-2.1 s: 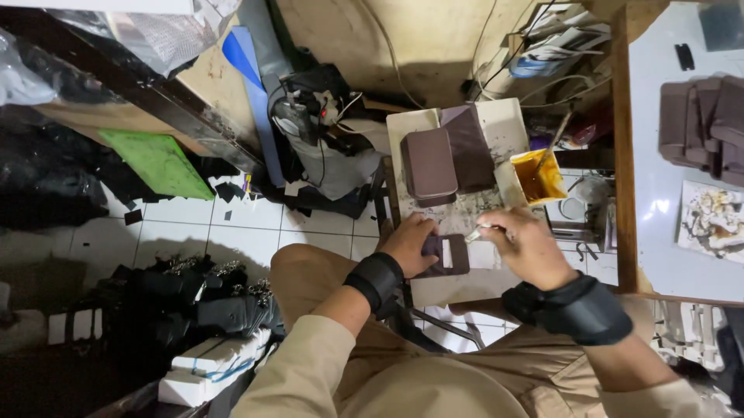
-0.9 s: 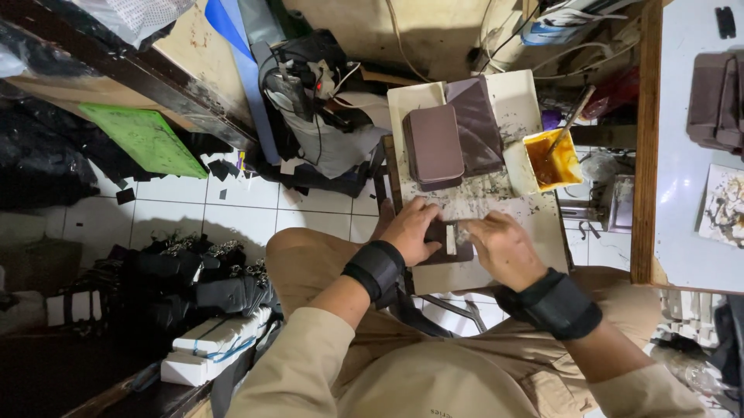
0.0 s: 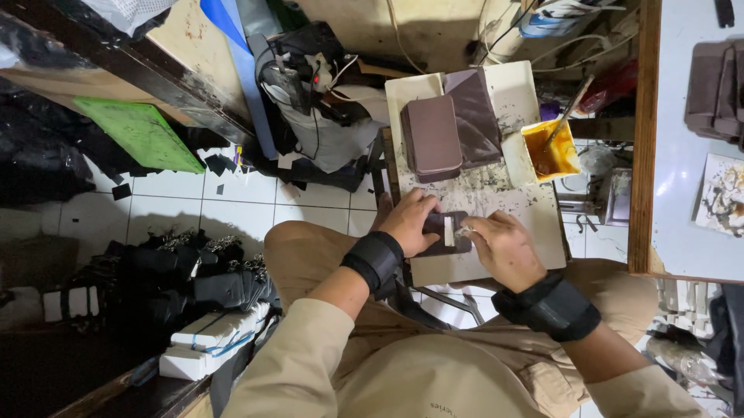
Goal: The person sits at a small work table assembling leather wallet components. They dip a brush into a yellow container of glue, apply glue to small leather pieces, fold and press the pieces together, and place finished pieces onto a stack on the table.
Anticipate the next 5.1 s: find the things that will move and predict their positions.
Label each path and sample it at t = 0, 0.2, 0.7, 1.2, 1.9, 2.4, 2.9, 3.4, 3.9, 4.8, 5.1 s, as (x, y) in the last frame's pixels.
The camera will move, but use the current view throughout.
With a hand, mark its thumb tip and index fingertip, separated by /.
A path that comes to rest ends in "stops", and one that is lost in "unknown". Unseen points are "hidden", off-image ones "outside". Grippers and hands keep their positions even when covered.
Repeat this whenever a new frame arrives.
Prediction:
brown leather wallet piece: (449, 233) (447, 233) (446, 231) (444, 232) (441, 231) (449, 239) (453, 243) (453, 241) (452, 240) (454, 248) (456, 250)
white card strip: (449, 231) (448, 230) (447, 228) (446, 230) (455, 175) (455, 181) stops
small glue applicator: (463, 232) (463, 244) (462, 248) (486, 230) (543, 141) (555, 155) (500, 206) (475, 214) (476, 234) (445, 222) (445, 219)
left hand: (439, 237)/(436, 213) (439, 235)/(437, 211) (437, 235)/(435, 211) (438, 232)/(435, 198) (433, 225)/(421, 217) (446, 234)/(422, 225) (431, 235)/(433, 199) (430, 235)/(431, 197) (427, 233)/(433, 199) (425, 215)/(438, 198) (426, 214)/(436, 198)
right hand: (468, 233)/(461, 227) (467, 246)/(462, 243) (468, 249)/(461, 243) (499, 236)/(492, 224) (548, 142)/(543, 133) (568, 147)/(564, 135) (491, 209)/(489, 197) (484, 210)/(481, 199) (482, 231)/(478, 224) (454, 225)/(448, 212) (454, 223)/(447, 212)

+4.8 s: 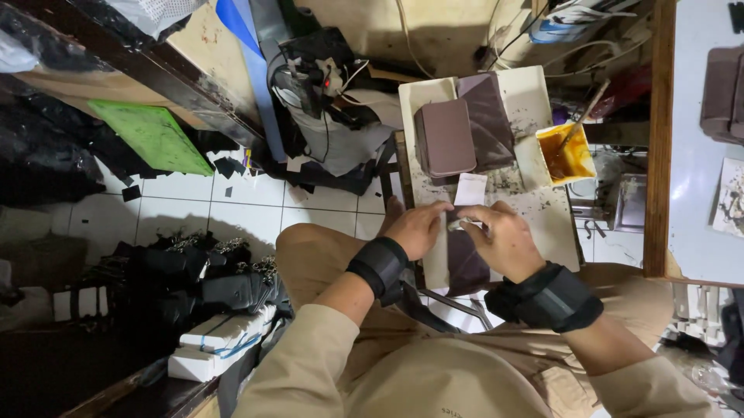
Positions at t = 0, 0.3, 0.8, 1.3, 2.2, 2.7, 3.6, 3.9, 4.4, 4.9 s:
small glue applicator: (457, 225) (457, 222) (458, 249) (524, 208) (499, 211) (494, 207) hidden hidden hidden hidden
left hand: (437, 218)/(450, 202) (438, 218)/(448, 202) (436, 215)/(450, 201) (438, 262)/(455, 220) (454, 243)/(442, 244) (452, 254)/(447, 246) (448, 234)/(440, 237) (450, 234)/(437, 240) stops
right hand: (467, 229)/(460, 215) (466, 227)/(459, 216) (466, 254)/(457, 245) (533, 225)/(540, 220) (491, 237)/(497, 217) (497, 238)/(470, 212) (473, 234)/(490, 222) (474, 232)/(490, 217) (473, 234)/(491, 219) (474, 223)/(498, 195)

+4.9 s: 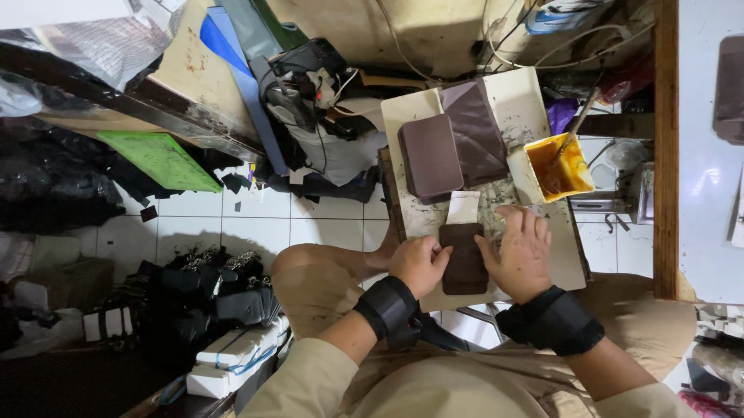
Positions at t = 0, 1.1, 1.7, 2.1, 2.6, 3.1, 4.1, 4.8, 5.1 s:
brown leather wallet piece: (463, 259) (468, 260) (475, 263) (466, 252) (468, 250) (468, 251) (506, 268) (498, 255) (508, 258)
white card strip: (464, 208) (464, 208) (464, 208) (464, 208) (464, 208) (464, 208) (567, 227) (541, 238) (528, 243)
left hand: (450, 253)/(436, 257) (457, 295)/(459, 246) (482, 307)/(481, 247) (481, 326)/(495, 270) (473, 336)/(504, 284) (458, 245)/(444, 212) (507, 276)/(495, 262) (493, 266)/(490, 244) (484, 246)/(495, 237)
right hand: (476, 239)/(500, 209) (468, 240)/(501, 206) (494, 236)/(496, 211) (495, 253)/(491, 204) (504, 251)/(491, 210) (505, 257)/(497, 222) (559, 214)/(557, 219) (542, 240)/(542, 198) (540, 247)/(557, 201)

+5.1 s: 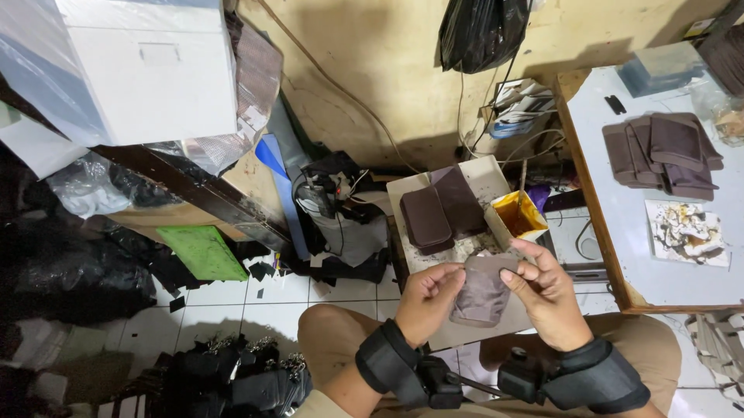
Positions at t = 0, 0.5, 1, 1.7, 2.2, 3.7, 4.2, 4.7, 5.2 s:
brown leather wallet piece: (481, 289) (486, 296) (487, 300) (491, 303) (462, 313) (452, 316) (457, 313) (482, 301) (539, 303)
left hand: (461, 280)/(469, 273) (465, 284)/(467, 282) (467, 285)/(468, 287) (457, 275)/(464, 288) (447, 294)/(447, 295) (433, 311)/(439, 296) (455, 310)/(445, 290) (465, 300)/(465, 291) (538, 308)/(532, 281)
right hand: (505, 279)/(509, 242) (506, 282)/(509, 242) (504, 285)/(509, 244) (507, 285)/(512, 244) (492, 296)/(500, 268) (491, 319)/(477, 273) (473, 312)/(482, 263) (510, 289)/(527, 251) (552, 302)/(577, 256)

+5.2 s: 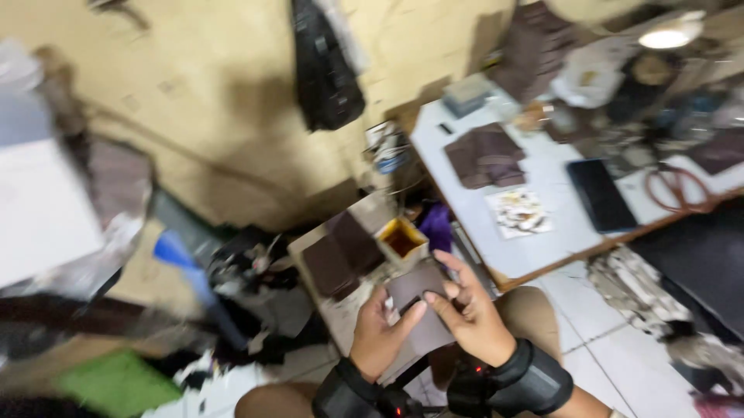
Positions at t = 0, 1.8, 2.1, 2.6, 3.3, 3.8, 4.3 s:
brown leather wallet piece: (421, 305) (437, 300) (381, 317) (291, 350) (303, 346) (312, 345) (362, 323)
scissors with reddish-brown handles: (672, 180) (651, 222) (459, 313) (391, 335) (393, 338) (392, 333) (607, 228)
left hand: (421, 310)/(412, 287) (434, 295)/(425, 270) (374, 314)/(363, 291) (281, 350)/(272, 331) (295, 345)/(289, 326) (306, 342)/(297, 320) (361, 320)/(356, 313)
right hand: (430, 300)/(433, 254) (613, 250)/(629, 209) (469, 353)/(450, 321) (404, 366)/(390, 341) (402, 364)/(386, 341) (401, 359)/(389, 338) (589, 247)/(621, 223)

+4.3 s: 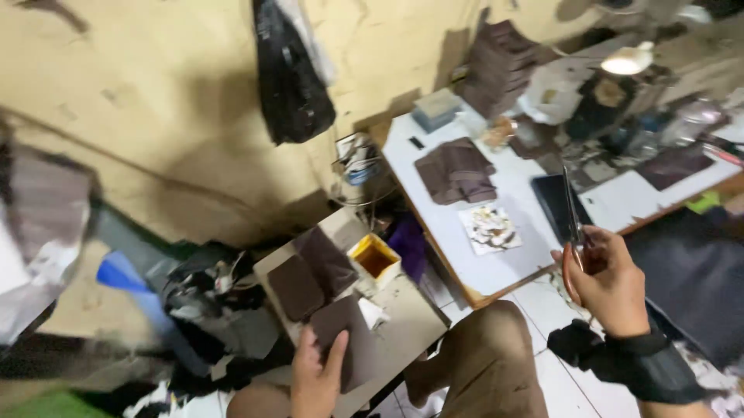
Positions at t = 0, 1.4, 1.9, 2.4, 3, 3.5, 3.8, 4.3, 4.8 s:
brown leather wallet piece: (345, 340) (374, 318) (400, 302) (437, 227) (457, 144) (457, 161) stops
scissors with reddish-brown handles: (575, 238) hidden (616, 197) stops
left hand: (344, 337)/(338, 330) (372, 325)/(355, 293) (397, 329)/(372, 290) (425, 247)/(414, 219) (470, 170)/(462, 159) (330, 270)/(326, 256) (290, 313)/(281, 295) (306, 310)/(293, 293) (364, 342)/(344, 312)
right hand: (561, 256)/(587, 233) (521, 267)/(525, 240) (425, 317)/(419, 293) (472, 297)/(471, 277) (462, 314)/(460, 309) (434, 320)/(428, 314) (411, 313)/(406, 305) (385, 308)/(390, 303) (391, 320)/(385, 304)

